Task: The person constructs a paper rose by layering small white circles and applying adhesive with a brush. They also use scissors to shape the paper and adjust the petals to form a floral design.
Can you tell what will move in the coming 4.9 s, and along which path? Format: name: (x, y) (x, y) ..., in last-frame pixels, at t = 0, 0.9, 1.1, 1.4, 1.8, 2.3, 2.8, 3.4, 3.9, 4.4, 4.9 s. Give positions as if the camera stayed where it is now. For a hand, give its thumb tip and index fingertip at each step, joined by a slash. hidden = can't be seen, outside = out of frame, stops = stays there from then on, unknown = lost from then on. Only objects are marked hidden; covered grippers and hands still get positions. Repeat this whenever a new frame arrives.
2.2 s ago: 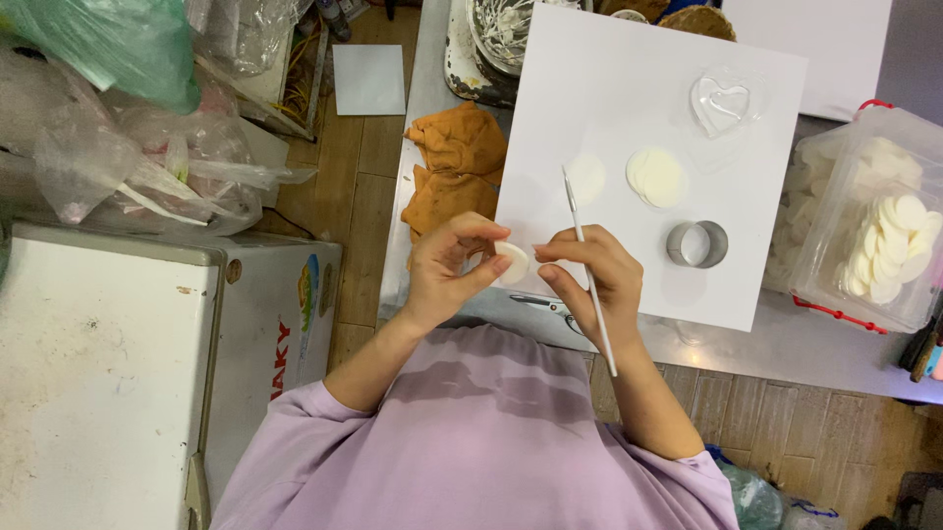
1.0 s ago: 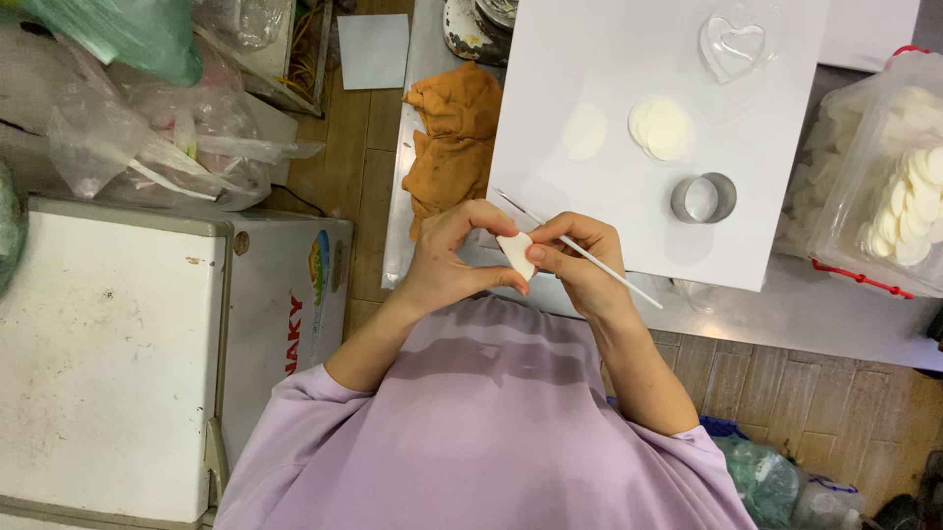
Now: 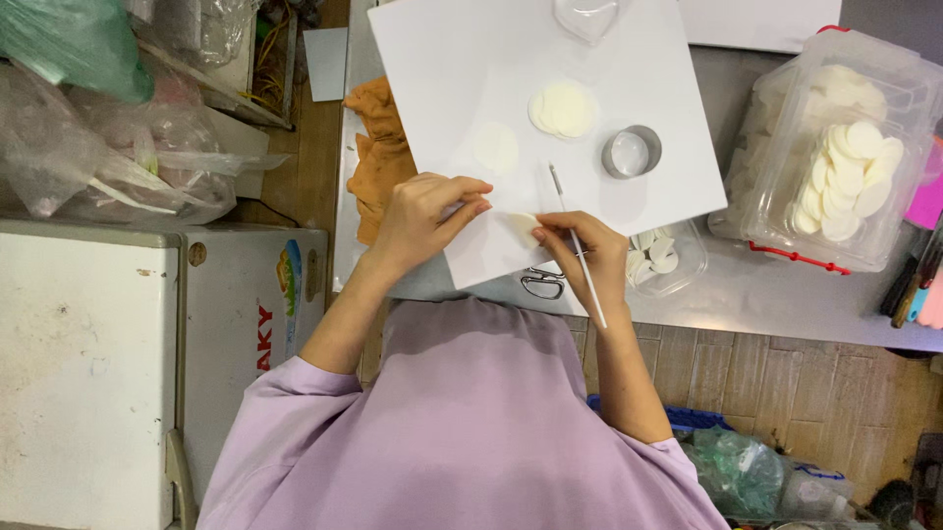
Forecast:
thin white paintbrush: (578, 247) (639, 226) (635, 225) (636, 221) (633, 222) (639, 220) (639, 223) (643, 219) (666, 234) (660, 235) (657, 234)
folded white paper petal: (520, 227) (647, 231) (643, 231) (645, 230) (652, 229) (650, 225) (656, 224) (656, 225) (686, 223) (727, 220) (727, 220)
stack of white paper circles: (563, 110) (563, 110) (563, 110) (555, 109) (556, 113) (543, 103) (547, 99) (559, 108) (625, 237) (629, 238) (621, 237)
white work board: (542, 110) (604, 157) (617, 150) stops
left hand: (486, 203)/(483, 190) (531, 98)/(515, 31) (507, 131)/(488, 76) (548, 126)/(531, 63) (527, 107)/(495, 41) (525, 145)/(512, 106) (550, 117)/(547, 50) (557, 132)/(547, 95) (649, 224)/(627, 232) (632, 275)/(612, 252) (619, 259)/(623, 240)
right hand: (537, 229)/(542, 216) (596, 221)/(610, 199) (594, 221)/(607, 199) (596, 216)/(608, 197) (596, 215)/(607, 198) (603, 212)/(612, 196) (604, 215)/(612, 200) (604, 215)/(612, 199) (654, 243)/(629, 213) (656, 259)/(618, 220) (653, 258)/(616, 230)

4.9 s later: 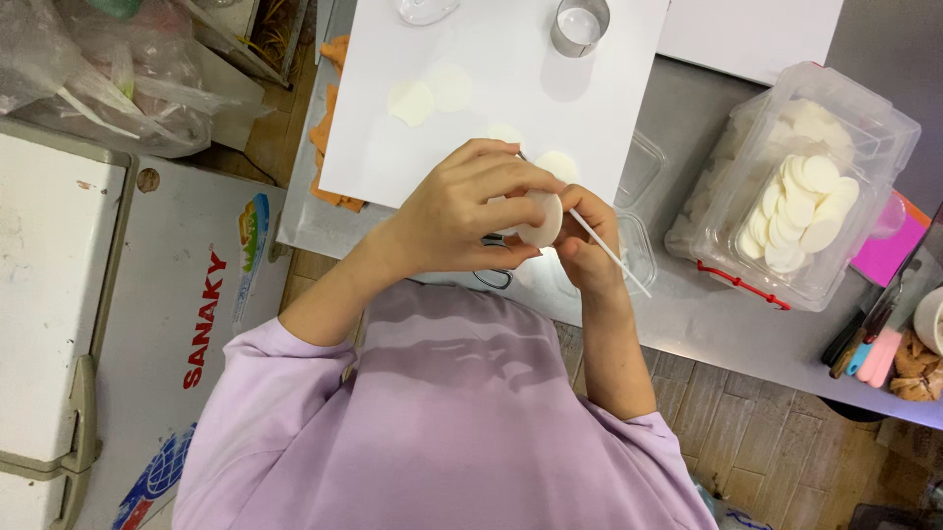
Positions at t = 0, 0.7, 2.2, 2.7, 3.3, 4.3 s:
thin white paintbrush: (584, 224) (583, 224) (583, 225) (593, 218) (594, 216) (594, 201)
stack of white paper circles: (539, 218) (546, 192) (531, 202) (542, 199) (536, 210) (511, 158)
left hand: (537, 241)/(536, 217) (525, 195)/(520, 176) (534, 195)/(514, 181) (524, 196)/(507, 174) (526, 249)/(532, 184) (508, 190)/(504, 129)
right hand: (571, 246)/(547, 217) (538, 208)/(543, 197) (531, 206)/(544, 197) (551, 202)/(559, 189) (560, 226)/(556, 184) (538, 188)/(563, 154)

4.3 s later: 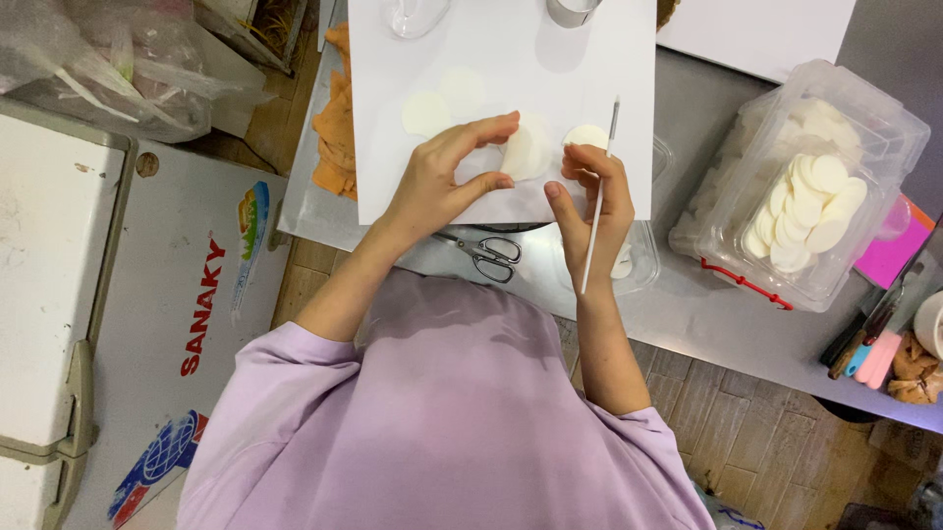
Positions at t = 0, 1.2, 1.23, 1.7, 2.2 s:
thin white paintbrush: (600, 197) (619, 160) (620, 158) (611, 188) outside
folded white paper petal: (586, 137) (584, 142) (585, 140) (557, 141) (555, 152)
stack of white paper circles: (519, 152) (471, 147) (467, 146) (466, 168) (415, 167)
left hand: (514, 184)/(512, 123) (469, 176)/(458, 134) (462, 175)/(454, 135) (449, 194)/(451, 149) (408, 202)/(404, 167)
right hand: (544, 184)/(570, 150) (584, 152)/(606, 116) (584, 152)/(607, 116) (572, 147)/(571, 119) outside

